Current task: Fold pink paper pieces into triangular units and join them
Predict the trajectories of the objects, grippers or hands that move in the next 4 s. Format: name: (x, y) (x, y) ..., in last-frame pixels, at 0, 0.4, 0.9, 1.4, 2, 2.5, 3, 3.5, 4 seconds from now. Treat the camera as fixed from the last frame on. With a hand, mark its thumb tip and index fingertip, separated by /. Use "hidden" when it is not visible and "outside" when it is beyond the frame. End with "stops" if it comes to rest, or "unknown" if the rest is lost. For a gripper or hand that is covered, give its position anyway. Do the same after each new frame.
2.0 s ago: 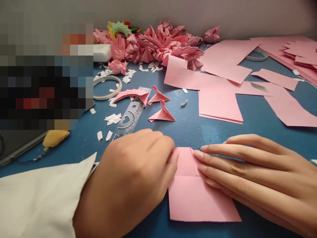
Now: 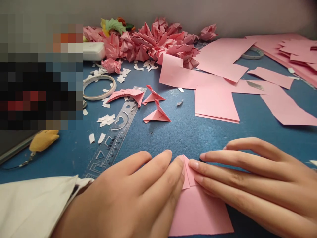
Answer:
pink paper sheet with folded corners: (197, 200) (198, 201) (197, 201) (199, 202) (195, 195) (195, 197) (193, 195) (193, 196) (190, 196)
left hand: (172, 185)/(187, 181) (177, 203)/(185, 179) (186, 233)/(187, 177) (194, 235)/(183, 187) (181, 212)/(183, 177) (183, 212)/(184, 174) (183, 213)/(186, 173) (182, 215)/(186, 176) (181, 215)/(184, 176)
right hand: (239, 190)/(193, 177) (230, 183)/(193, 174) (233, 216)/(194, 189) (237, 217)/(195, 191) (229, 189)/(193, 172) (236, 188)/(196, 173) (236, 205)/(190, 186) (217, 188)/(188, 171) (212, 186)/(186, 172)

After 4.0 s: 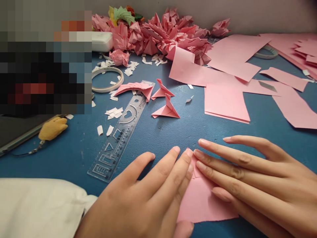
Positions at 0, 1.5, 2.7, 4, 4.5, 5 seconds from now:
left hand: (193, 209)/(192, 171) (201, 215)/(197, 173) (183, 172)/(189, 156) (191, 175)/(183, 173) (178, 172)/(171, 194) (177, 171)/(177, 188)
right hand: (221, 183)/(194, 168) (220, 183)/(200, 185) (216, 189)/(196, 186) (218, 192)/(190, 169) (220, 188)/(191, 177) (221, 189)/(192, 174)

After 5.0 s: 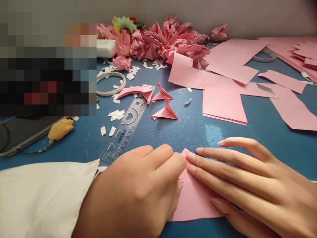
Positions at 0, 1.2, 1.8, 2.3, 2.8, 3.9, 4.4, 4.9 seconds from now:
pink paper sheet with folded corners: (193, 189) (195, 187) (195, 189) (197, 189) (197, 189) (202, 190) (193, 160) (194, 147)
left hand: (174, 168)/(175, 186) (183, 184)/(161, 213) (181, 168)/(181, 182) (190, 178)/(193, 176) (191, 177)/(187, 182) outside/(187, 187) (174, 197)/(182, 177) (225, 92)/(209, 145)
right hand: (217, 187)/(188, 172) (220, 187)/(189, 173) (222, 186)/(200, 183) (219, 193)/(201, 188) (219, 188)/(193, 175) unknown

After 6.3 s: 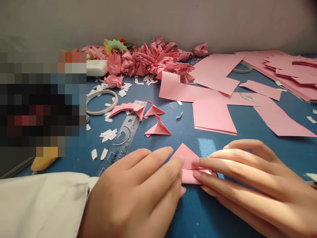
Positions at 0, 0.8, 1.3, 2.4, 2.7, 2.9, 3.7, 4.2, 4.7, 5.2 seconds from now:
left hand: (184, 173)/(184, 180) (173, 195)/(190, 183) (176, 191)/(188, 182) (184, 187)/(191, 171) (164, 188)/(178, 170) (164, 200)/(180, 177) (173, 182)/(176, 174) (166, 176)/(165, 192) (162, 173)/(165, 194) (162, 165)/(157, 186)
right hand: (224, 181)/(195, 178) (214, 181)/(194, 174) (218, 175)/(196, 175) (218, 179)/(198, 178) (217, 179)/(195, 176) (216, 184)/(187, 175) (220, 197)/(207, 202) (226, 178)/(203, 179) (219, 175)/(217, 194) (214, 174)/(222, 192)

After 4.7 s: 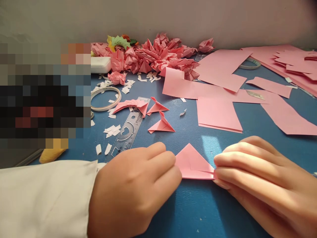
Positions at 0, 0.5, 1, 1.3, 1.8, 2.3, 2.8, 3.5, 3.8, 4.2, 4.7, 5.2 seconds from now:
left hand: (165, 167)/(168, 188) (165, 160)/(160, 180) (168, 162)/(171, 175) (182, 180)/(183, 186) (179, 168)/(177, 193) (176, 176)/(183, 175) (191, 184)/(187, 190) (189, 177)/(191, 173) (188, 180)/(187, 182) (182, 186)/(195, 170) stops
right hand: (222, 171)/(221, 190) (218, 170)/(226, 188) (222, 172)/(209, 173) (221, 193)/(201, 195) (215, 197)/(207, 204) (232, 182)/(216, 188) (220, 175)/(211, 180) (235, 193)/(194, 178) (236, 199)/(195, 182) (236, 193)/(195, 177) (229, 201)/(196, 180) (224, 178)/(205, 168)

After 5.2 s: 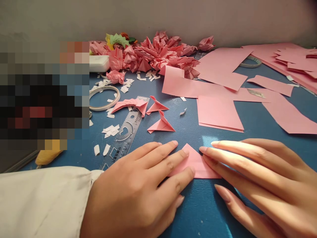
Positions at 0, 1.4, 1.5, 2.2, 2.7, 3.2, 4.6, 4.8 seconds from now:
pink paper sheet with folded corners: (191, 164) (194, 163) (194, 163) (193, 164) (190, 164) (193, 165) (215, 230) outside
left hand: (182, 187)/(193, 172) (196, 191)/(196, 175) (203, 199)/(200, 173) (186, 188)/(186, 182) (180, 179)/(183, 188) (176, 180)/(183, 185) (222, 201)/outside (225, 204)/outside
right hand: (226, 180)/(206, 169) (227, 175)/(205, 166) (225, 177)/(205, 168) (224, 177)/(203, 171) (223, 189)/(192, 173) (227, 202)/(210, 204) (248, 195)/(221, 191) (234, 220)/(223, 218)

